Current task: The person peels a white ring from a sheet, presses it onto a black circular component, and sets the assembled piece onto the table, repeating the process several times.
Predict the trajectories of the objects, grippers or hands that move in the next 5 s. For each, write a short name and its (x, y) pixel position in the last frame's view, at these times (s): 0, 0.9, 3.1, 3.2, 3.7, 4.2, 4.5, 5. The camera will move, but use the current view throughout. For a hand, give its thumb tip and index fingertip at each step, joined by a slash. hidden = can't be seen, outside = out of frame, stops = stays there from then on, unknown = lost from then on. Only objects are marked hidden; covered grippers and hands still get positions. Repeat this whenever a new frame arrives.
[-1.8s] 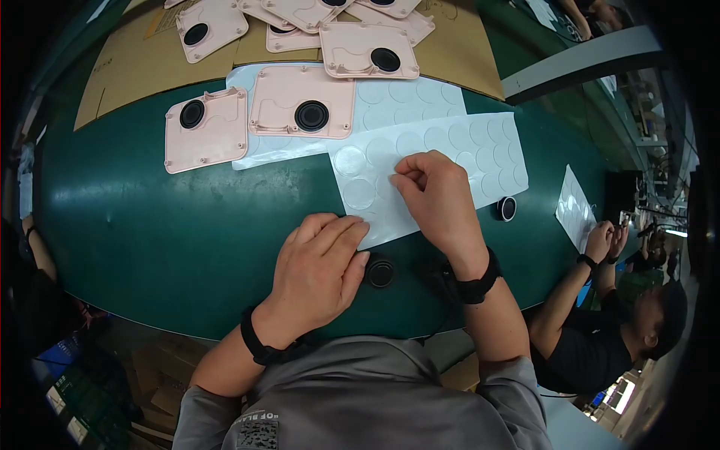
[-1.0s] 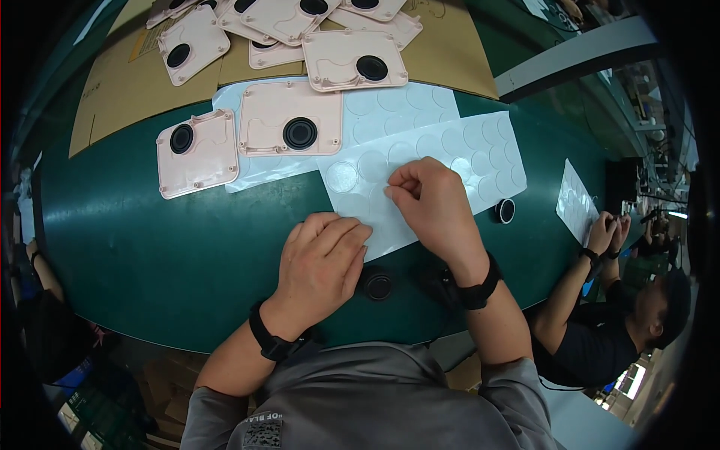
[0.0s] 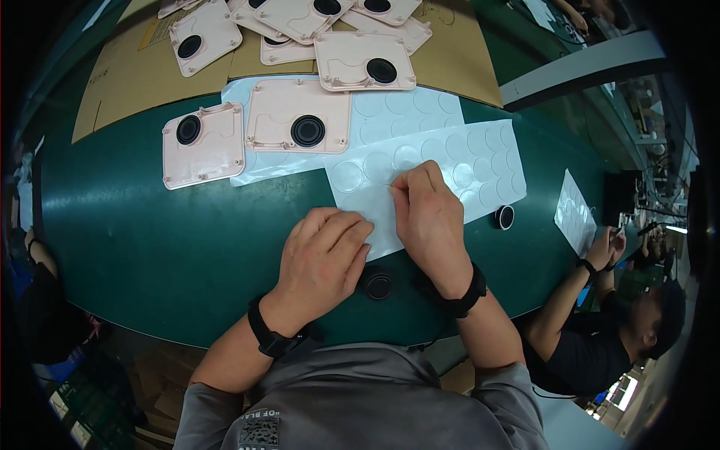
black round component: (377, 283) (377, 283) (374, 282) (373, 282) (373, 282) (372, 281) (366, 281) (361, 280)
white adhesive ring: hidden (390, 195) (374, 282) (374, 283) (373, 282) (372, 281) (366, 281) (360, 280)
left hand: (362, 246)/(368, 225) (359, 246)/(364, 224) (363, 293)/(369, 271) (363, 293)/(369, 271) (364, 295)/(371, 271) (365, 296)/(374, 271) (356, 296)/(364, 269) (353, 294)/(359, 265)
right hand: (397, 189)/(402, 185) (409, 195)/(409, 191) (395, 274)/(401, 278) (403, 274)/(408, 279) (387, 276)/(390, 281) (386, 266)/(387, 275) (377, 273)/(378, 278) (492, 235)/(495, 223)

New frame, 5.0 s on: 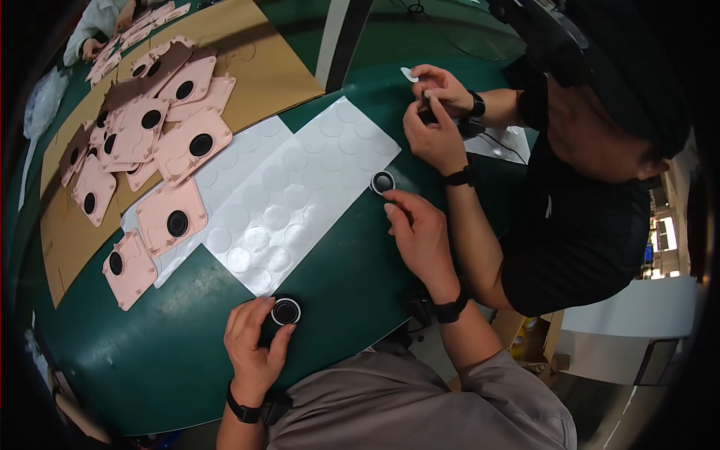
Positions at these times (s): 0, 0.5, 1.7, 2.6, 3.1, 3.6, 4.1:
black round component: hidden hidden hidden (343, 248) (348, 248) (351, 241) (416, 170)
left hand: (290, 326)/(274, 301) (288, 328)/(272, 304) (288, 328)/(270, 304) (328, 257)/(342, 238) (332, 255)/(343, 239) (343, 269)/(349, 244) (331, 314)/(329, 294)
right hand: (388, 205)/(386, 193) (382, 227)/(375, 219) (420, 91)/(414, 98) (355, 261)/(350, 243) (369, 257)/(364, 242) (363, 255)/(363, 229) (424, 154)/(413, 157)

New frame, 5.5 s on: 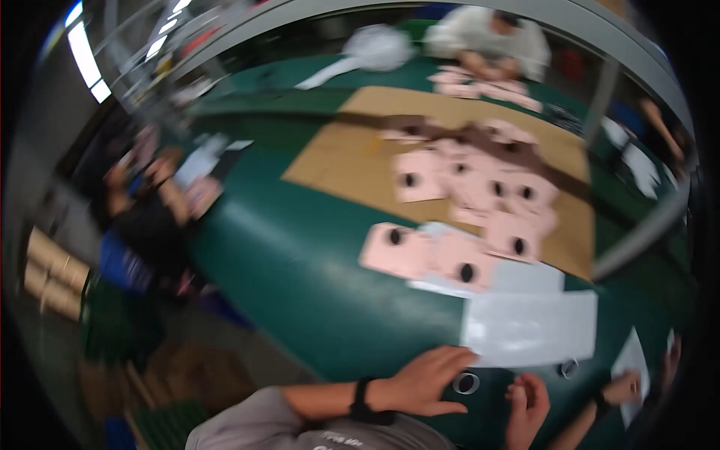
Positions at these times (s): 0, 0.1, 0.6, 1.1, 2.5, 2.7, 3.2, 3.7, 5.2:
black round component: (466, 384) (466, 384) (473, 381) (479, 378) (476, 387) (477, 376) (479, 372) (449, 376) (436, 366)
white adhesive ring: (466, 384) (466, 384) (473, 381) (479, 378) (476, 387) (477, 376) (479, 372) (449, 376) (436, 366)
left hand: (462, 403)/(470, 352) (465, 401)/(472, 356) (466, 396)/(476, 370) (470, 394)/(479, 368) (468, 402)/(479, 369) (468, 398)/(479, 365) (472, 390)/(481, 364) (446, 393)/(458, 367) (430, 378)/(445, 355)
right hand: (520, 387)/(520, 376) (497, 386)/(500, 371) (492, 372)/(490, 366) (501, 364)/(495, 366) (509, 373)/(501, 374) (506, 361)/(498, 362) (507, 355)/(501, 357) (478, 361)/(474, 360) (491, 363)/(483, 361)

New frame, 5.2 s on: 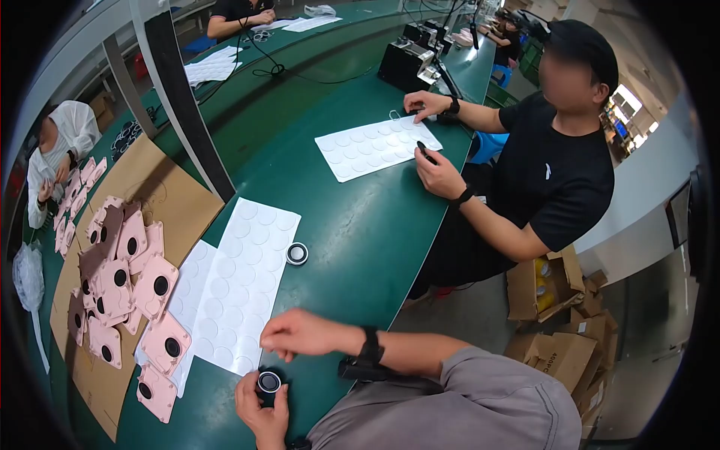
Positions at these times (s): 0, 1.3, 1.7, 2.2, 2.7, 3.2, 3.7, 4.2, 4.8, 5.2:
white sheet of ring stickers: (377, 147) (304, 153) (293, 153) stops
bunch of black round components: hidden hidden hidden (405, 146) (395, 143) (362, 215) (313, 227) (293, 228) (302, 233) (302, 233)
left hand: (283, 387)/(257, 373) (289, 389)/(262, 374) (286, 390)/(259, 376) (286, 390)/(259, 375) (289, 389)/(261, 376) (291, 385)/(264, 373) (294, 382)/(264, 371) (287, 387)/(255, 375) (258, 371)/(225, 360) (257, 367)/(219, 357)
right hand: (267, 339)/(267, 343) (285, 192)/(294, 165) (325, 169)/(332, 160) (394, 141)/(395, 140) (379, 150)/(397, 140) (356, 218)/(364, 208) (312, 222)/(317, 210) (293, 240)/(296, 230) (237, 347)/(228, 339) (242, 350)/(236, 345)

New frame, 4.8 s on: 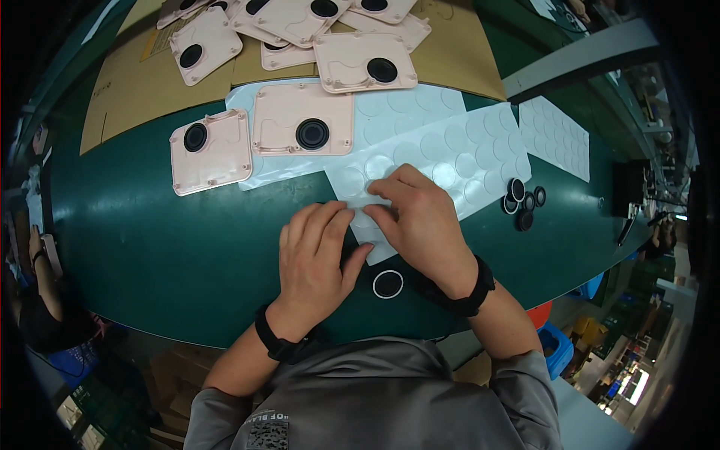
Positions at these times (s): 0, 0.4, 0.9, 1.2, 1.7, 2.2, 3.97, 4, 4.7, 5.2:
black round component: (388, 283) (388, 283) (388, 283) (388, 283) (388, 283) (388, 283) (382, 281) (383, 280) (487, 219) (489, 220)
white adhesive ring: (388, 283) (388, 283) (388, 283) (388, 283) (388, 283) (388, 283) (382, 281) (383, 280) (487, 219) (489, 220)
white adhesive ring: hidden hidden hidden hidden (361, 200) (364, 224) (359, 273) (361, 273) (350, 269) (377, 305)
left hand: (359, 246)/(354, 210) (363, 242)/(351, 199) (363, 242)/(350, 198) (363, 243)/(349, 198) (361, 241)/(347, 195) (359, 239)/(347, 196) (357, 286)/(359, 265) (358, 286)/(360, 264) (348, 286)/(355, 264) (369, 313)/(376, 292)
right hand: (373, 207)/(374, 191) (372, 213)/(374, 203) (371, 205)/(372, 199) (373, 206)/(374, 201) (372, 203)/(374, 197) (380, 223)/(383, 220) (395, 278)/(397, 274) (395, 278)/(396, 274) (498, 216)/(502, 210) (395, 298)/(391, 292)

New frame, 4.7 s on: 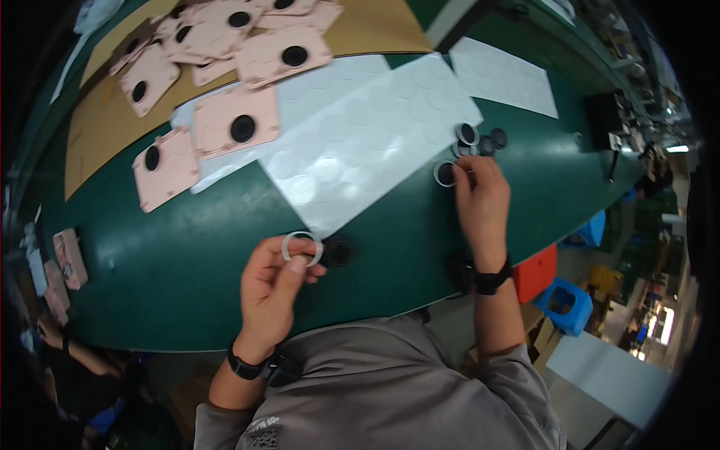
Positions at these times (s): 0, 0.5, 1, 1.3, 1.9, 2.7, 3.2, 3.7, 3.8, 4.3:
white adhesive ring: (302, 249) (335, 280) (348, 257) (345, 257) (343, 254) (342, 253) (363, 236) (331, 253) (342, 248) (342, 254)
black round component: (336, 252) (336, 252) (336, 252) (336, 254) (335, 252) (331, 254) (354, 247) (326, 252) (339, 245) (339, 253)
left hand: (303, 266)/(306, 244) (327, 290)/(332, 267) (334, 275)/(318, 237) (338, 275)/(329, 244) (338, 273)/(332, 243) (344, 268)/(335, 241) (363, 254)/(353, 234) (336, 269)/(327, 239) stops
right hand: (457, 168)/(460, 161) (352, 270)/(347, 264) (359, 244)/(358, 243) (355, 244)/(357, 244) (353, 246)/(357, 243) (361, 235)/(360, 234) (371, 222)/(372, 226) (352, 258)/(347, 237) (357, 260)/(352, 235) (353, 239)/(348, 238)

